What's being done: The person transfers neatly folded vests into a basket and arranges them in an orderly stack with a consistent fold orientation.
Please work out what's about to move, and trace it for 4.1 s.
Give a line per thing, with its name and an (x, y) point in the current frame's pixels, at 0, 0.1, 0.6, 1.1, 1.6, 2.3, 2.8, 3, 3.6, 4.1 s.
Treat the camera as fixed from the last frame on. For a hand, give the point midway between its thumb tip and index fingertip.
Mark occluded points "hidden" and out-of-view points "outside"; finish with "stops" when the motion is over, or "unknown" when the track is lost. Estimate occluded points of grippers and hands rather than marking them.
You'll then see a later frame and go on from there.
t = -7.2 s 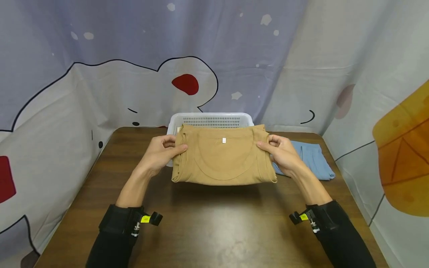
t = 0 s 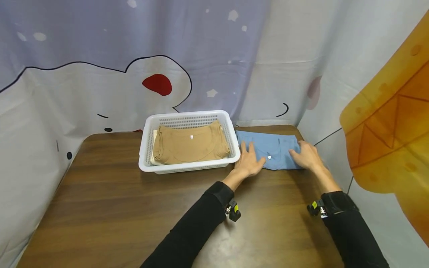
folded blue vest: (269, 150) (270, 150) (270, 150) (276, 155) (280, 161) (286, 163) (291, 161) (290, 158) (273, 146) (249, 137)
left hand: (254, 148) (251, 148) (246, 147) (244, 149) (254, 159) (261, 160) (264, 157) (262, 154) (237, 139) (212, 131)
right hand: (290, 145) (290, 145) (291, 150) (298, 153) (302, 155) (301, 156) (305, 153) (305, 150) (290, 140) (270, 130)

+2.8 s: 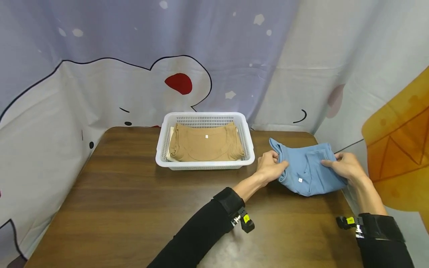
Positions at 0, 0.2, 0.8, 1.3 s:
folded blue vest: (306, 168) (306, 166) (289, 151) (266, 141)
left hand: (279, 162) (277, 158) (253, 141) (229, 132)
right hand: (322, 161) (322, 158) (307, 147) (287, 135)

